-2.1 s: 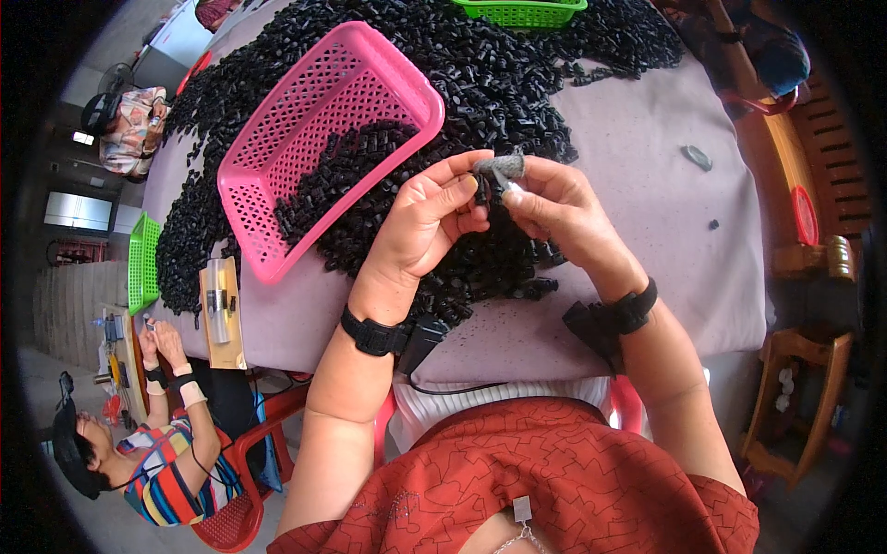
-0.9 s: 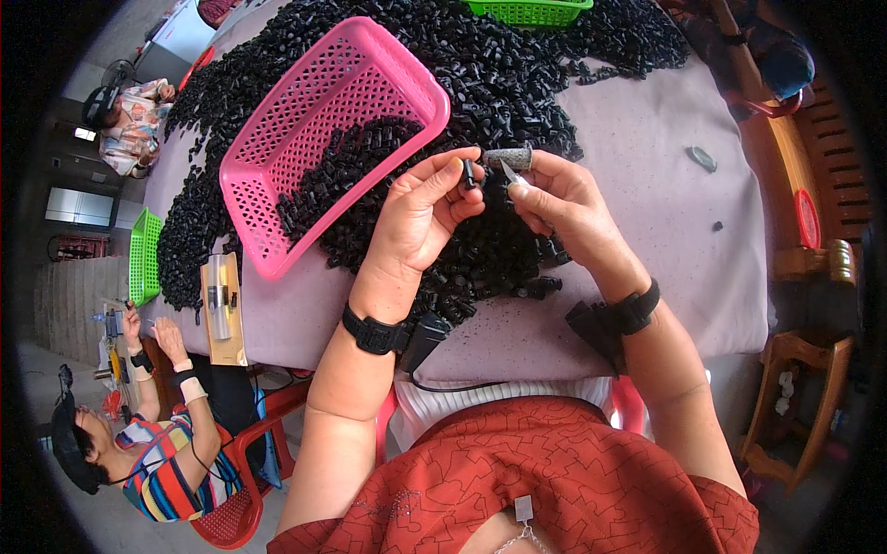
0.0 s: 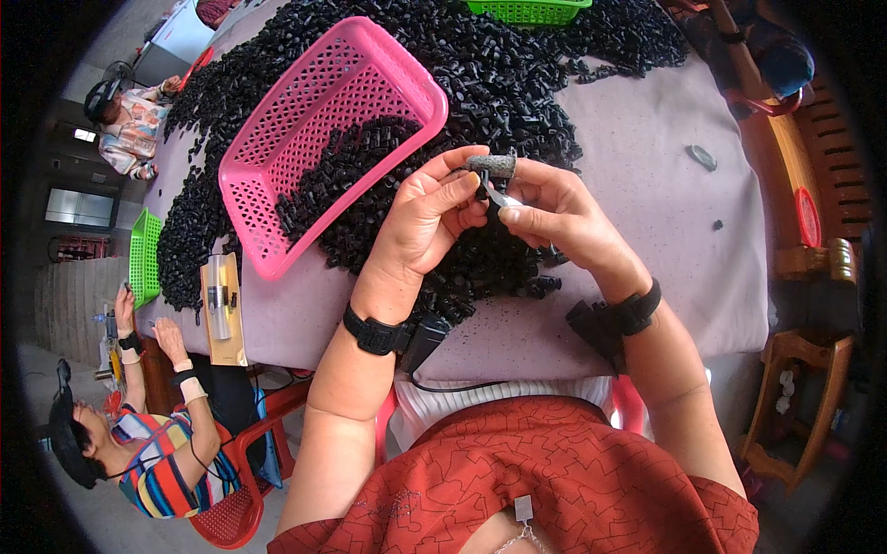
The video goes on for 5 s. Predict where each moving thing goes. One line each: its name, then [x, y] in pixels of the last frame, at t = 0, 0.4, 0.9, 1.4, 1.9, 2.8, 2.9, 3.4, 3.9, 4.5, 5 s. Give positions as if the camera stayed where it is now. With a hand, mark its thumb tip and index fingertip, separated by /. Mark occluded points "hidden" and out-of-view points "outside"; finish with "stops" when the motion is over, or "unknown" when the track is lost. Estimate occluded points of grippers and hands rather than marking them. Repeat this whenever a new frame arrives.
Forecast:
small trimming knife: [504, 204] [504, 203] [509, 193] [507, 207] [514, 195] [530, 165] [526, 164] [522, 171] [522, 170] [511, 187] [502, 204]
left hand: [471, 174]/[481, 150] [472, 174]/[484, 152] [476, 179]/[489, 154] [474, 176]/[486, 149] [481, 185]/[496, 151] [486, 189]/[484, 157] [488, 196]/[487, 162] [485, 194]/[485, 169] [467, 162]/[479, 151] [457, 165]/[466, 147] [470, 168]/[477, 144]
right hand: [503, 209]/[480, 179] [502, 207]/[481, 174] [507, 199]/[485, 179] [506, 213]/[482, 177] [510, 200]/[487, 185] [527, 166]/[511, 160] [527, 166]/[510, 161] [520, 175]/[503, 165] [519, 176]/[504, 168] [509, 193]/[493, 160] [497, 212]/[483, 169]

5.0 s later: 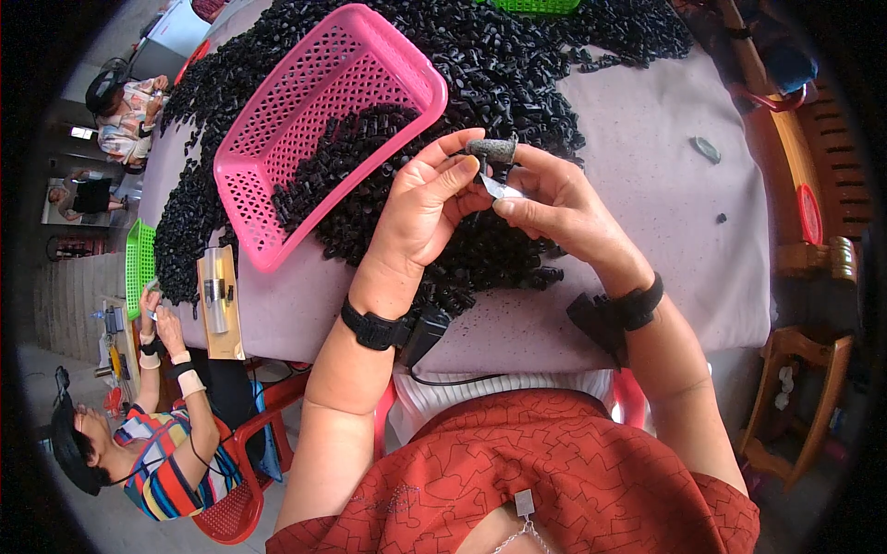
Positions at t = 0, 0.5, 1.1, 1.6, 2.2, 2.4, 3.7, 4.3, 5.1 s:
small trimming knife: [503, 193] [507, 181] [513, 190] [529, 172] [520, 164] [521, 165] [519, 164] [518, 165] [506, 182]
small black plastic part: [481, 168] [486, 174] [493, 181] [484, 165] [477, 164] [477, 162] hidden hidden hidden
left hand: [469, 156]/[477, 132] [473, 162]/[486, 137] [483, 164]/[496, 140] [472, 156]/[487, 143] [463, 158]/[479, 138] [465, 158]/[480, 135] [476, 201]/[480, 179] [459, 156]/[467, 147] [463, 155]/[472, 136]
right hand: [497, 201]/[483, 157] [504, 194]/[486, 166] [506, 201]/[488, 163] [520, 176]/[504, 156] [515, 169]/[500, 158] [515, 170]/[502, 161] [511, 169]/[496, 159] [511, 170]/[502, 166] [499, 193]/[488, 158]

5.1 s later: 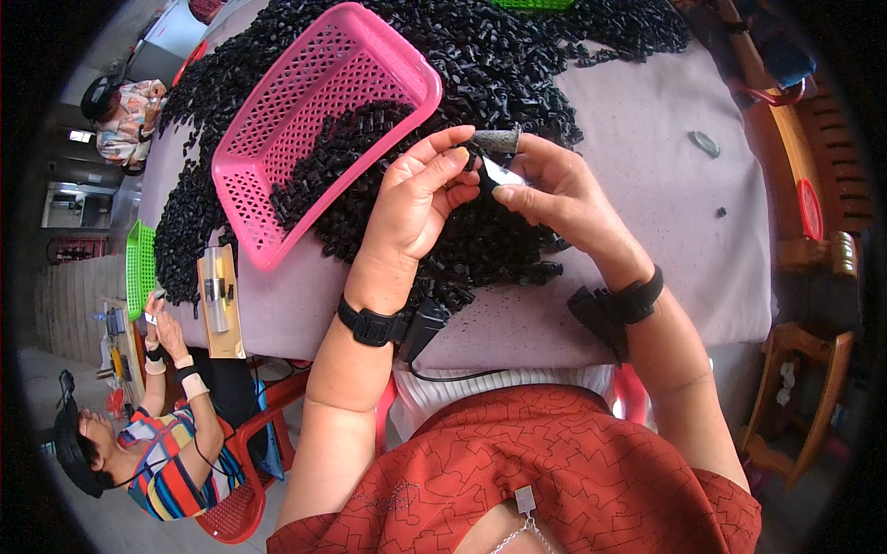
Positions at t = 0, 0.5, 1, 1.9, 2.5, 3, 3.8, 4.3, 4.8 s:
small black plastic part: [473, 155] [480, 168] [481, 164] [482, 169] [481, 173] [475, 172] [475, 177] [474, 170] [325, 121]
left hand: [461, 150]/[470, 132] [469, 154]/[479, 138] [465, 153]/[477, 139] [471, 158]/[487, 139] [470, 162]/[484, 139] [464, 159]/[480, 134] [465, 164]/[483, 139] [469, 167]/[469, 131] [332, 130]/[319, 109]
right hand: [498, 188]/[486, 153] [495, 199]/[478, 144] [496, 200]/[477, 146] [503, 185]/[480, 155] [500, 192]/[477, 152] [499, 196]/[475, 163] [499, 203]/[473, 168] [508, 191]/[480, 157] [502, 183]/[480, 155]

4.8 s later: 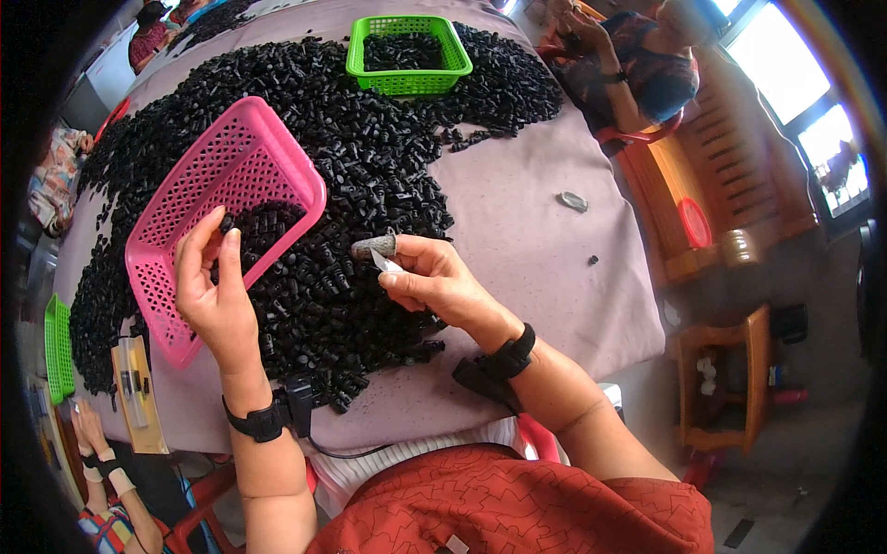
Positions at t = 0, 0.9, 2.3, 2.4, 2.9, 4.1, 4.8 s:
small trimming knife: [389, 269] [407, 236] [405, 239] [403, 239] hidden [385, 268] [386, 270]
small black plastic part: hidden hidden hidden hidden [425, 348] [359, 256] [343, 248]
left hand: [234, 234]/[223, 212] [416, 346]/[424, 320] [423, 364]/[428, 345] [429, 370]/[438, 351] [417, 353]/[431, 338] [354, 257]/[368, 249] [335, 248]/[346, 235]
right hand: [380, 278]/[361, 253] [401, 239]/[402, 247] stops

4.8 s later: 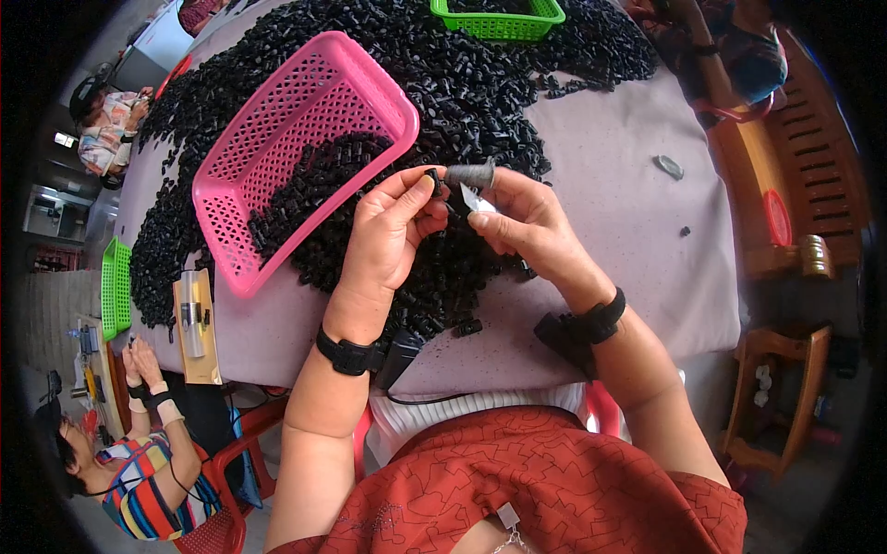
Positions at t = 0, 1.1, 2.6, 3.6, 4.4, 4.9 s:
small trimming knife: [480, 206] [477, 218] [476, 217] [474, 222] [475, 218] [505, 178]
small black plastic part: [434, 181] [451, 199] [452, 199] [449, 199] [450, 202] [431, 184]
left hand: [425, 179]/[437, 168] [443, 187]/[453, 171] [445, 189]/[454, 172] [441, 191]/[458, 170] [446, 190]/[462, 169] [420, 177]/[440, 165]
right hand: [473, 217]/[458, 181] [472, 226]/[447, 181] [472, 222]/[449, 192] [471, 225]/[448, 193] [473, 219]/[446, 196] [499, 176]/[484, 179]

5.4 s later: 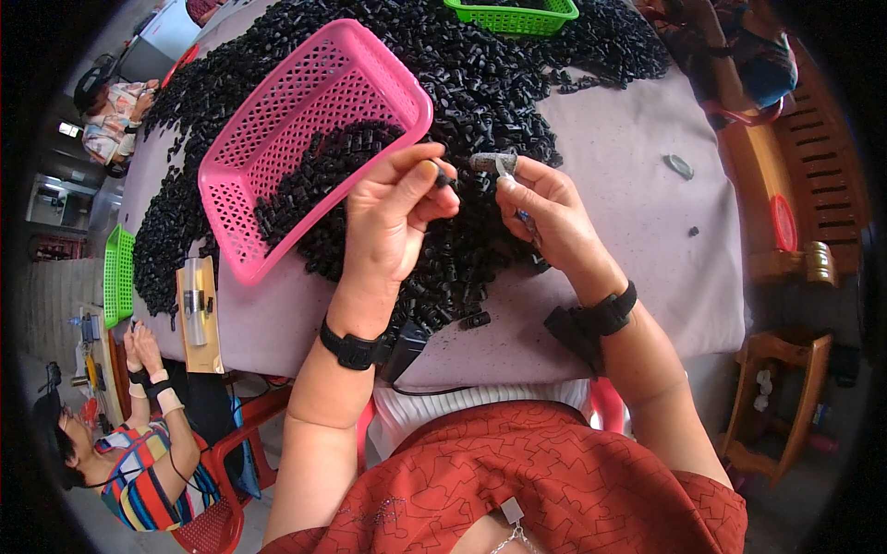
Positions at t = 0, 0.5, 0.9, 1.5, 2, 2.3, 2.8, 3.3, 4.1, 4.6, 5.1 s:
small trimming knife: [506, 177] [507, 178] [504, 176] [501, 178] [485, 205] [482, 210] [481, 210] [484, 208] [498, 183] [485, 203] [484, 208]
small black plastic part: hidden hidden hidden [456, 177] [448, 178] [454, 184] [462, 192] [461, 192] [445, 183] [458, 182] [463, 194]
left hand: [422, 165]/[434, 146] [365, 144]/[359, 120] [448, 195]/[446, 169] [452, 182]/[447, 177] [435, 166]/[447, 160] [439, 169]/[451, 157] [450, 176]/[458, 162] [451, 180]/[464, 164] [434, 170]/[449, 159] [445, 173]/[455, 156] [452, 183]/[468, 164]
right hand: [501, 174]/[488, 180] [501, 177]/[485, 179] [501, 175]/[484, 178] [498, 179]/[481, 179] [482, 207]/[462, 166] [478, 215]/[459, 168] [477, 218]/[456, 172] [482, 213]/[457, 180] [493, 183]/[476, 176] [482, 210]/[462, 167] [482, 213]/[458, 178]

